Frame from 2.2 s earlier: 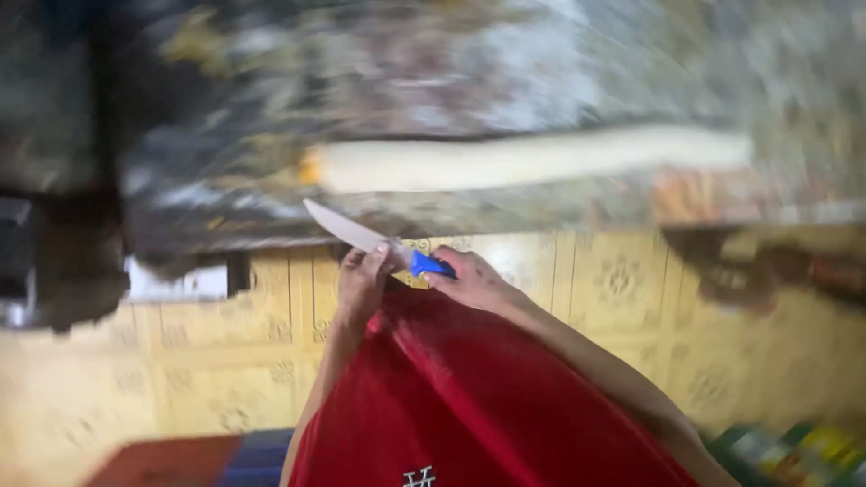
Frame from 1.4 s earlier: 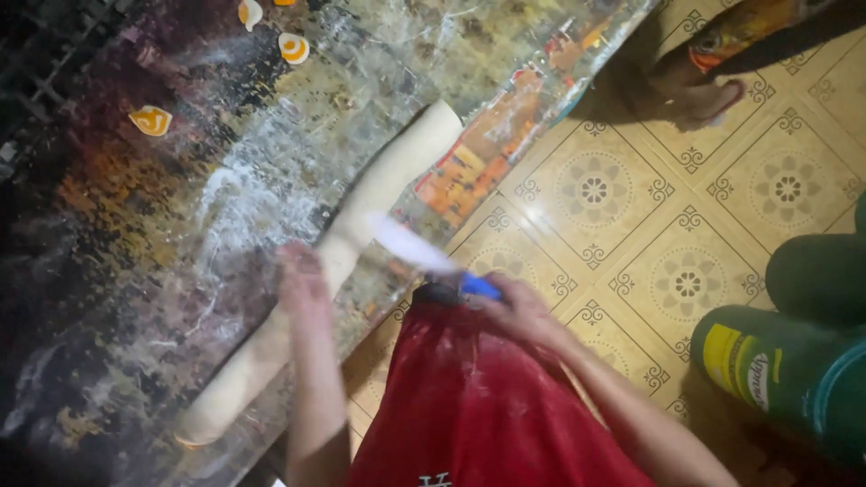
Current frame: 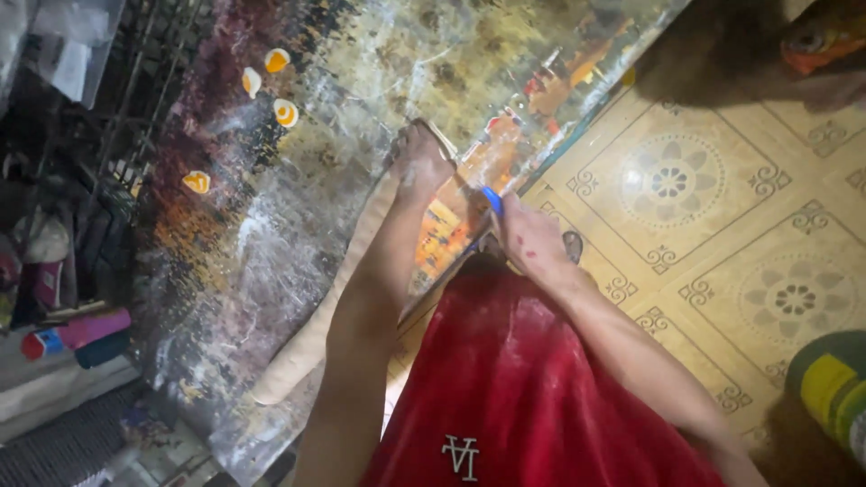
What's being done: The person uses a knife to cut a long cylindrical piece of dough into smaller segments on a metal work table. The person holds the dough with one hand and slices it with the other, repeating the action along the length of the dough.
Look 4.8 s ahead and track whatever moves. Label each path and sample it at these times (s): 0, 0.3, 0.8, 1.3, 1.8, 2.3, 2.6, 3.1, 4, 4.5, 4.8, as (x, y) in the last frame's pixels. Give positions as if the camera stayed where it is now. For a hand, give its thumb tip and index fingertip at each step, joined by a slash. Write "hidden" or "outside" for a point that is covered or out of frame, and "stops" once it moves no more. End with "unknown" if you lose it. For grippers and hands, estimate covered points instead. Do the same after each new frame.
blue-handled knife: (467, 177) (459, 159) (448, 143) (444, 134) (457, 137) (419, 124) (422, 124) (440, 157) (447, 165) (430, 148) (434, 154)
long dough log: (346, 273) (344, 257) (342, 240) (345, 229) (338, 258) (337, 254) (334, 249) (335, 267) (326, 268) (330, 267) (320, 267)
right hand: (488, 220)/(501, 213) (480, 205)/(495, 198) (464, 182)/(481, 182) (461, 175)/(479, 169) (470, 178)/(490, 179) (443, 157)/(462, 160) (450, 169)/(461, 162) (465, 191)/(480, 190) (473, 200)/(486, 199) (452, 187)/(469, 183) (456, 190)/(472, 190)

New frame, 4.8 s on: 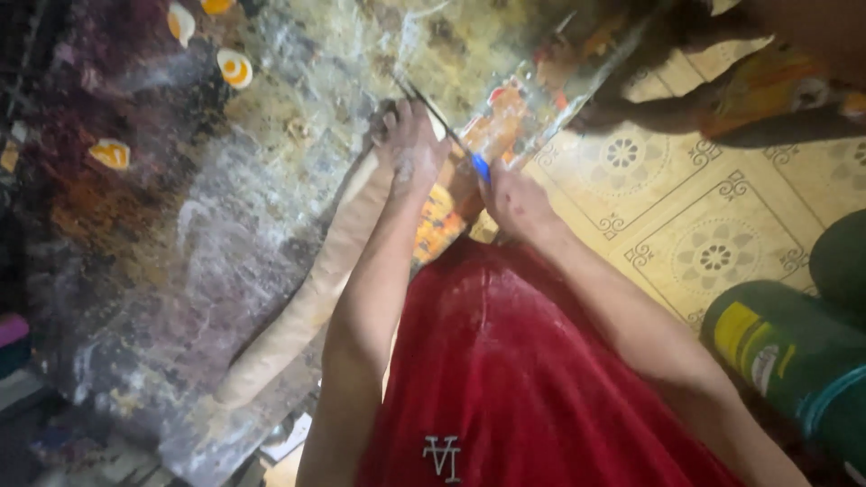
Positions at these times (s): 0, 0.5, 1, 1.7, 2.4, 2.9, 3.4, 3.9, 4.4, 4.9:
blue-handled knife: (451, 134) (490, 104) (424, 107) (474, 111) (443, 142) (485, 118) (420, 118) (449, 160) (441, 155) (420, 124)
left hand: (446, 143)/(418, 112) (452, 146)/(408, 102) (440, 147)/(412, 112) (446, 151)/(403, 103) (435, 153)/(406, 114) (445, 153)/(397, 103) (420, 147)/(405, 117) (445, 147)/(409, 117) (426, 156)/(400, 118) (436, 155)/(406, 119)
right hand: (477, 176)/(491, 175) (507, 166)/(514, 162) (453, 156)/(469, 157) (499, 181)/(501, 165) (472, 187)/(487, 190) (500, 177)/(507, 178) (444, 164)/(462, 164) (475, 197)/(482, 185) (465, 199)/(480, 199) (449, 174)/(461, 175)

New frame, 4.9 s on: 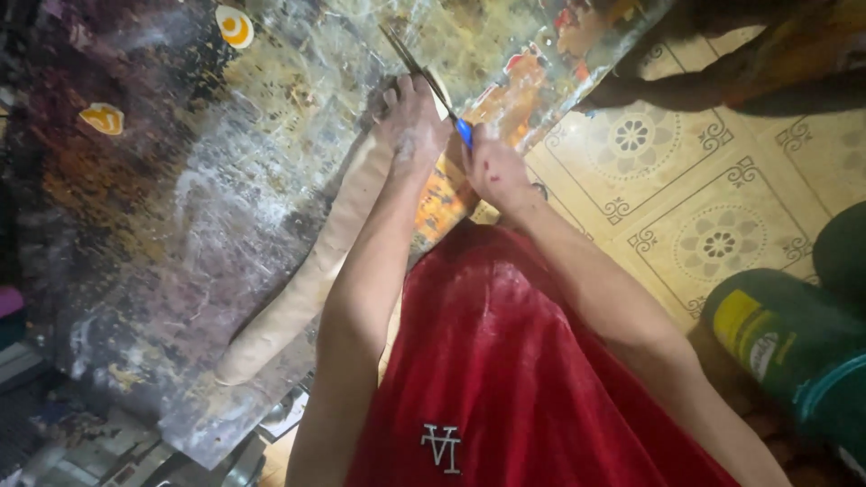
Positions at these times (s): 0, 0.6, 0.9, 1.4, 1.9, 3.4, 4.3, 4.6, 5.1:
blue-handled knife: (434, 91) (459, 129) (444, 114) (431, 90) (451, 124) (422, 106) (446, 137) (425, 110) (428, 113)
long dough log: (330, 249) (328, 255) (325, 249) (330, 246) (324, 254) (320, 254) (320, 264) (318, 255) (322, 257)
orange-swirled dough slice: (438, 88) (520, 9) hidden hidden hidden hidden hidden hidden hidden
left hand: (449, 126)/(419, 86) (444, 133)/(411, 89) (436, 127)/(407, 86) (447, 126)/(417, 90) (442, 131)/(407, 88) (422, 130)/(402, 94) (435, 140)/(398, 95) (417, 133)/(400, 97) (434, 137)/(408, 101)
right hand: (463, 145)/(475, 148) (483, 176)/(496, 181) (467, 160)/(483, 164) (460, 147)/(475, 144) (480, 173)/(494, 175) (447, 152)/(464, 152) (485, 174)/(482, 204) (451, 162)/(469, 157) (455, 167)/(464, 163)

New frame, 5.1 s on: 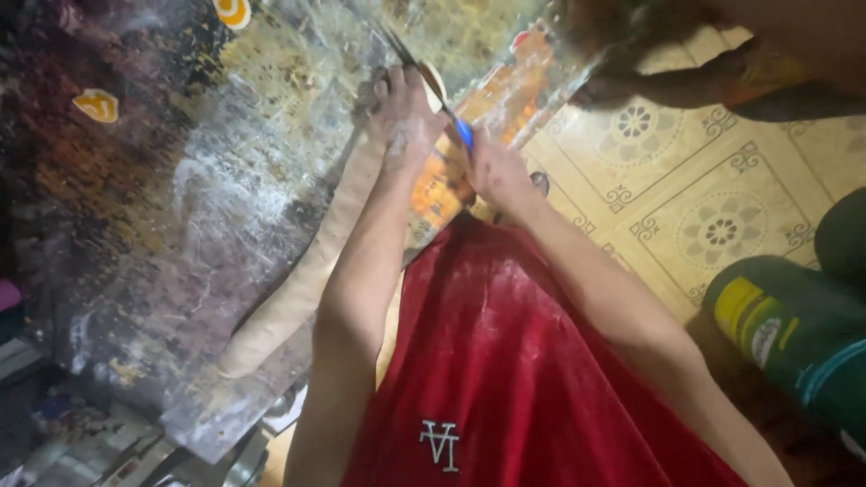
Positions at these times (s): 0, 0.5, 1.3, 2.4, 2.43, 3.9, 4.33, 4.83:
blue-handled knife: (434, 92) (449, 117) (449, 129) (422, 92) (431, 105) (480, 99) (432, 123) (413, 90)
orange-swirled dough slice: (432, 81) (510, 7) hidden hidden hidden hidden hidden hidden
left hand: (439, 119)/(413, 81) (438, 125)/(404, 82) (436, 120)/(410, 86) (432, 123)/(407, 89) (434, 123)/(408, 89) (436, 123)/(391, 75) (424, 128)/(397, 91) (429, 128)/(403, 91)
right hand: (463, 149)/(471, 145) (475, 173)/(492, 174) (478, 177)/(483, 154) (449, 153)/(461, 146) (456, 163)/(464, 153) (493, 150)/(479, 179) (454, 168)/(473, 165) (447, 151)/(458, 148)

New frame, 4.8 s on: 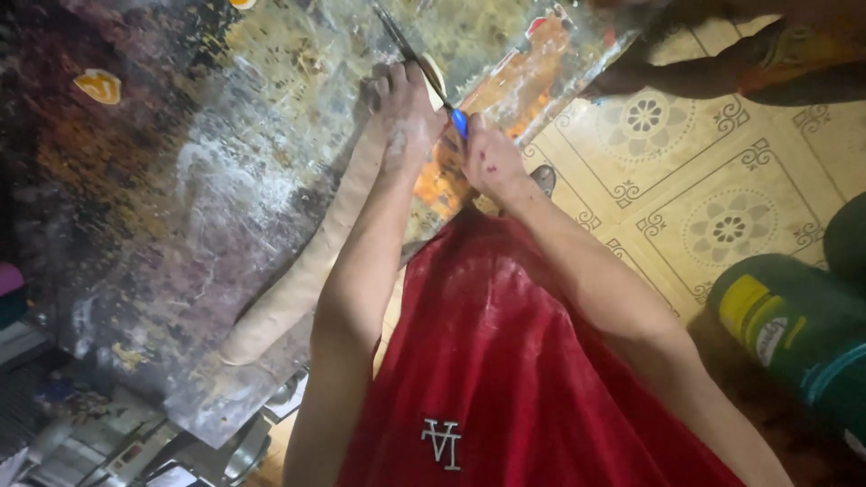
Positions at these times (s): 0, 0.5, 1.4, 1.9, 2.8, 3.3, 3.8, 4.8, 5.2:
blue-handled knife: (428, 74) (453, 110) (428, 92) (449, 113) (439, 116) (423, 91) (438, 120) (466, 143) (439, 133)
long dough log: (326, 234) (323, 242) (321, 240) (322, 247) stops
orange-swirled dough slice: hidden hidden hidden hidden hidden hidden hidden (437, 75) (463, 16)
left hand: (442, 115)/(416, 76) (445, 121)/(403, 71) (432, 115)/(407, 76) (438, 123)/(409, 80) (444, 118)/(406, 82) (439, 123)/(407, 78) (431, 125)/(396, 76) (442, 125)/(399, 81) (423, 124)/(395, 83)
right hand: (461, 139)/(471, 136) (480, 162)/(493, 164) (458, 156)/(469, 147) (479, 172)/(494, 172) (460, 159)/(477, 157) (453, 152)/(468, 148) (469, 173)/(484, 174) (484, 180)/(493, 187) (464, 182)/(477, 178)

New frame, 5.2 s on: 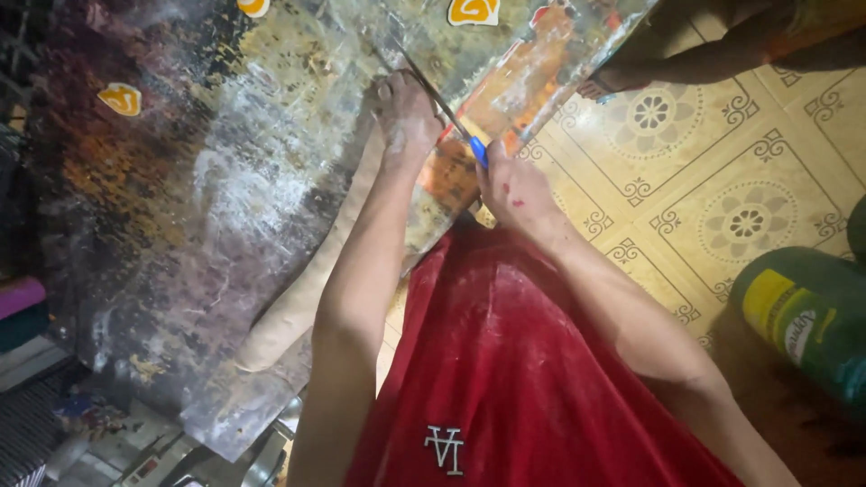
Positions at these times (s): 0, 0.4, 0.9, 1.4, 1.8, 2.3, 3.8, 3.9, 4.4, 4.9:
blue-handled knife: (449, 115) (440, 109) (482, 104) (435, 102) (421, 87) (464, 98) (442, 118) (439, 120) (429, 105) (469, 104)
right hand: (476, 163)/(490, 159) (463, 153)/(483, 148) (493, 144)/(483, 167) (459, 146)/(476, 149) (452, 138)/(467, 136) (488, 150)/(502, 151) (473, 170)/(487, 170) (471, 166)/(485, 170) (459, 149)/(474, 149) (491, 160)/(503, 159)

